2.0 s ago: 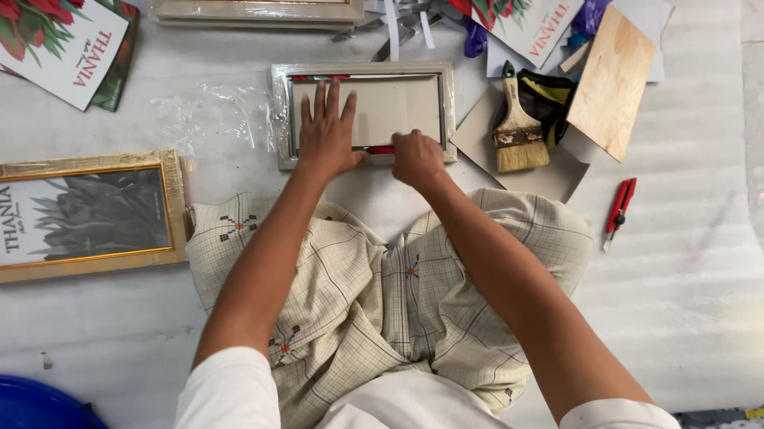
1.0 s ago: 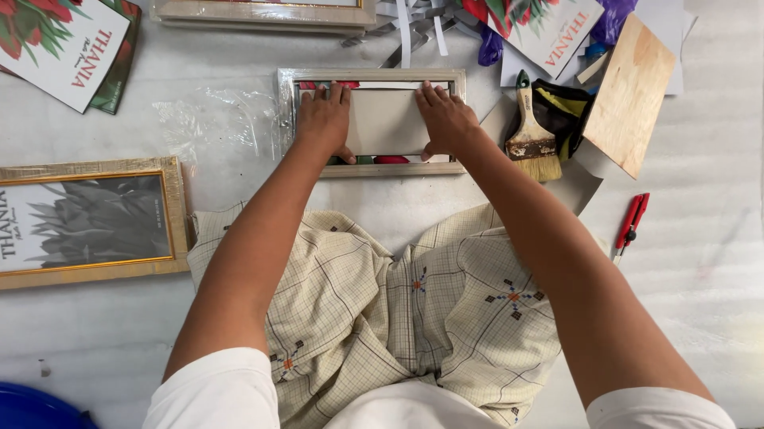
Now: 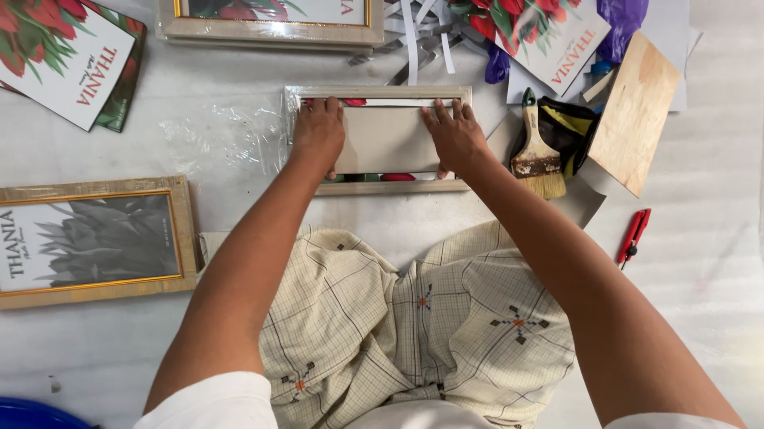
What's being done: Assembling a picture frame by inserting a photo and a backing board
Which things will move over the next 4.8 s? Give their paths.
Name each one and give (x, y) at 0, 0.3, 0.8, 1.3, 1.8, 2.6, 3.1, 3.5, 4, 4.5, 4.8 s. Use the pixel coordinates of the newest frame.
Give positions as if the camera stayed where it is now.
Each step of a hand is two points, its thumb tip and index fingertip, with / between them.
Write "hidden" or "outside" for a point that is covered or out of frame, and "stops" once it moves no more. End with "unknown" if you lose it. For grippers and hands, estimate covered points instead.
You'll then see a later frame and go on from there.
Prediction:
clear plastic film: (223, 142) (223, 142) (223, 142) (244, 135) (250, 143) (369, 149) (362, 144) (358, 143) (362, 142) (365, 144) (368, 144)
left hand: (340, 128)/(337, 109) (337, 125)/(335, 111) (325, 143)/(302, 101) (213, 146)/(168, 137) (228, 132)/(220, 129) (334, 143)/(323, 106) (300, 151)/(297, 107) (310, 160)/(308, 111) (304, 161)/(294, 111) (310, 170)/(299, 114) (328, 173)/(306, 110)
right hand: (442, 180)/(425, 110) (440, 182)/(424, 110) (437, 163)/(431, 91) (426, 183)/(431, 147) (427, 171)/(436, 134) (450, 143)/(453, 135) (452, 152)/(467, 131) (438, 148)/(438, 130) (454, 140)/(444, 119) (453, 141)/(445, 115) (453, 147)/(445, 127)

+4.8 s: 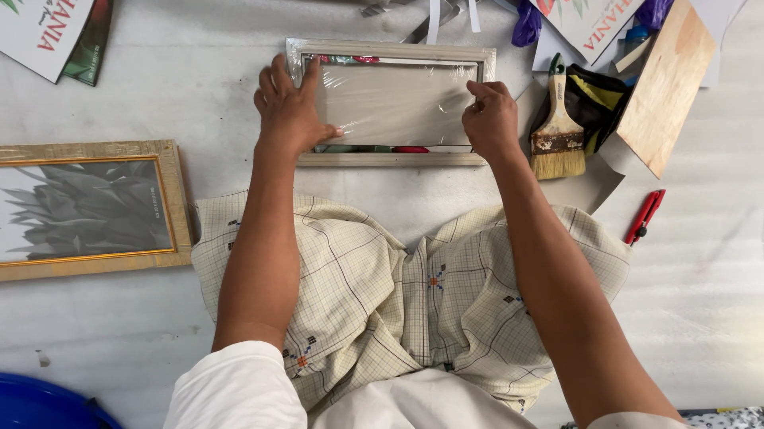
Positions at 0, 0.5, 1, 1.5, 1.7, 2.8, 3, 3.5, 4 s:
clear plastic film: (393, 104) (394, 105) (393, 107) (399, 107) (399, 106) (400, 106) (402, 107) (416, 109) (416, 109)
plywood backing board: (666, 86) (666, 86) (666, 86) (666, 86) (666, 86) (666, 86) (666, 86) (666, 84) (695, 53)
left hand: (340, 132)/(318, 58) (373, 150)/(350, 58) (373, 141)/(346, 55) (369, 146)/(346, 58) (369, 145)/(346, 57) (376, 149)/(352, 55) (383, 142)/(348, 49) (381, 114)/(319, 47) (385, 129)/(336, 67)
right hand: (477, 110)/(470, 86) (429, 130)/(442, 61) (426, 141)/(435, 81) (451, 115)/(474, 112) (453, 118)/(462, 115) (479, 101)/(491, 80) (562, 79)/(557, 99) (650, 145)/(630, 142) (674, 136)/(666, 132)

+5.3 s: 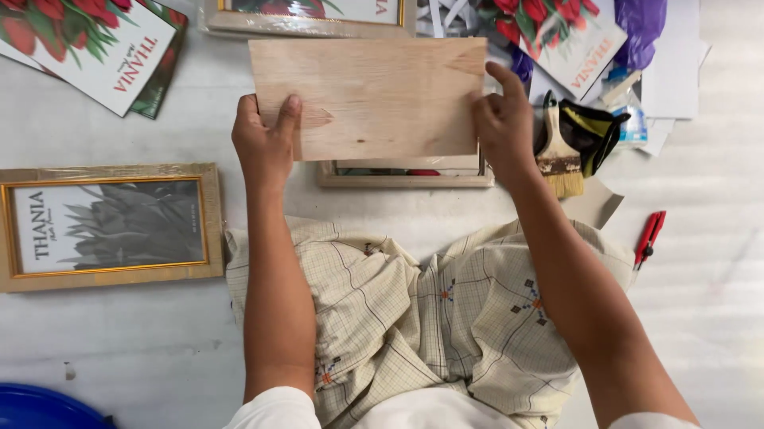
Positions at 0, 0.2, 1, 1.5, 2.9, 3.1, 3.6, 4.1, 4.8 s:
plywood backing board: (370, 99) (382, 125) (398, 116) (422, 93) (397, 131) (392, 121) (350, 114) (360, 119) (366, 130)
left hand: (296, 97)/(277, 102) (314, 132)/(304, 135) (309, 121)/(306, 108) (296, 98)/(300, 102) (323, 140)/(311, 131) (315, 113)/(303, 122) (266, 104)/(259, 102) (281, 107)/(274, 104) (318, 132)/(283, 122)
right hand: (476, 95)/(482, 71) (452, 145)/(472, 112) (463, 122)/(485, 106) (516, 94)/(514, 87) (460, 156)/(480, 126) (461, 145)/(477, 112) (457, 178)/(463, 92) (454, 169)/(459, 89) (451, 169)/(458, 90)

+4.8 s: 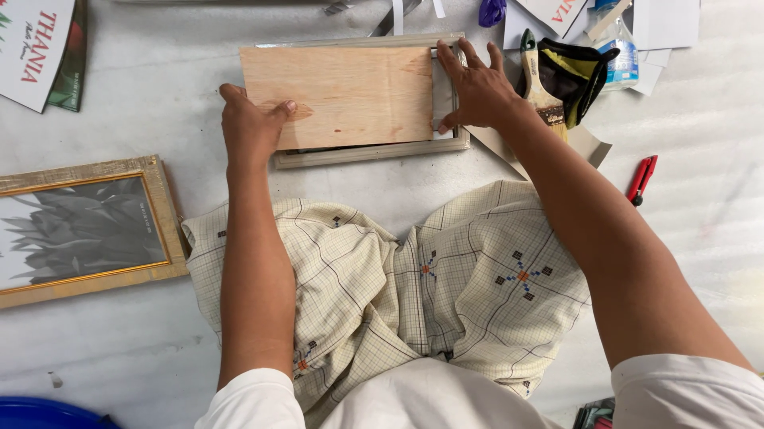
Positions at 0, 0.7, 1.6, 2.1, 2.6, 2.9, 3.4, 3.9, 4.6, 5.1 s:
black picture frame with beige back: (368, 101) (368, 101) (368, 101) (368, 101) (368, 101) (368, 101) (368, 101) (368, 101) (368, 101) (284, 65)
plywood backing board: (340, 98) (350, 100) (351, 102) (355, 101) (361, 103) (362, 97) stops
left hand: (290, 105)/(249, 97) (301, 110)/(258, 102) (304, 113)/(261, 105) (307, 112)/(265, 103) (300, 122)/(276, 113) (294, 126)/(273, 100) (292, 125)/(271, 92) (289, 123)/(271, 83) (291, 121)/(270, 96) (307, 114)/(290, 95)
right hand: (439, 132)/(440, 42) (431, 141)/(431, 54) (433, 138)/(432, 51) (437, 137)/(436, 49) (448, 132)/(442, 44) (448, 131)/(444, 41) (444, 132)/(445, 42) (446, 129)/(445, 40) (428, 114)/(441, 44) (398, 111)/(401, 42)

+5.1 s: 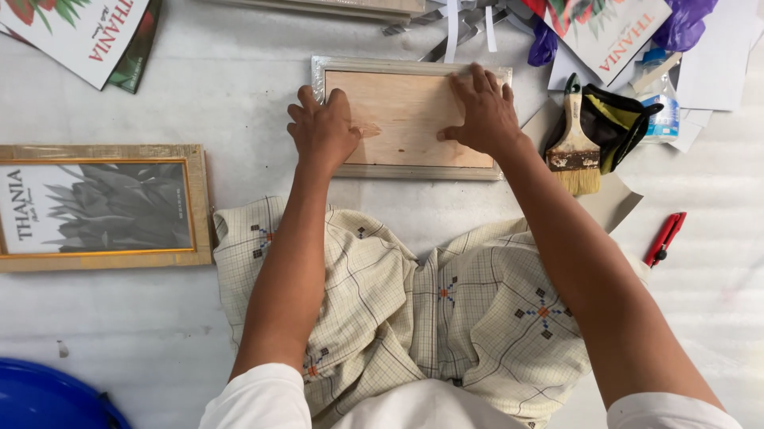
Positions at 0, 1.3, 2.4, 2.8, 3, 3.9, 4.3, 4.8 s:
black picture frame with beige back: (409, 119) (397, 163) (401, 164) (402, 164) (401, 164) (408, 166) (410, 157) (409, 151)
plywood backing board: (409, 120) (392, 164) (396, 166) (397, 165) (396, 164) (403, 156) (406, 147) (406, 140)
left hand: (352, 130)/(339, 109) (409, 160)/(427, 119) (410, 156)/(432, 129) (407, 160)/(433, 128) (409, 172)/(431, 125) (343, 170)/(303, 130) (326, 166)/(302, 146) (330, 164)/(311, 154)
right hand: (440, 139)/(454, 75) (460, 144)/(446, 130) (451, 131)/(465, 123) (456, 129)/(467, 124) (458, 121)/(469, 118) (447, 196)/(492, 150) (478, 173)/(495, 144) (461, 182)/(490, 155)

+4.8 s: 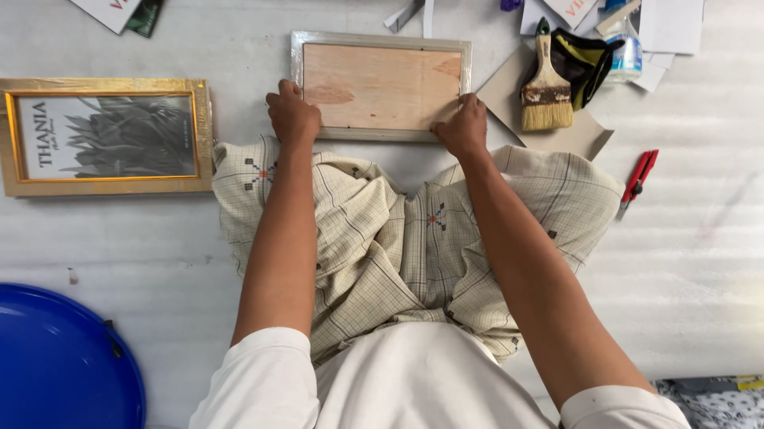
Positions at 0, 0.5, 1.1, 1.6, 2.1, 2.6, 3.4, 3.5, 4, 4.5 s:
black picture frame with beige back: (380, 87) (376, 92) (377, 92) (378, 92) (383, 85) (383, 86) (381, 85) (383, 85) (399, 39) (397, 20)
plywood backing board: (381, 87) (377, 92) (378, 91) (379, 92) (384, 85) (383, 87) (381, 85) (384, 85) (401, 40) hidden
left hand: (313, 108)/(297, 96) (311, 115)/(298, 98) (350, 103)/(338, 66) (391, 119)/(367, 81) (348, 106)/(314, 79) (339, 104)/(306, 91) (328, 89)/(291, 88) (327, 85)/(295, 90) (317, 55)/(296, 53) (290, 34)/outside
right hand: (434, 131)/(459, 104) (433, 134)/(457, 103) (435, 125)/(458, 99) (438, 126)/(456, 99) (432, 115)/(454, 86) (407, 128)/(418, 86) (449, 101)/(471, 100) (451, 97)/(462, 109) (501, 51)/(504, 44) (551, 30)/(531, 12)

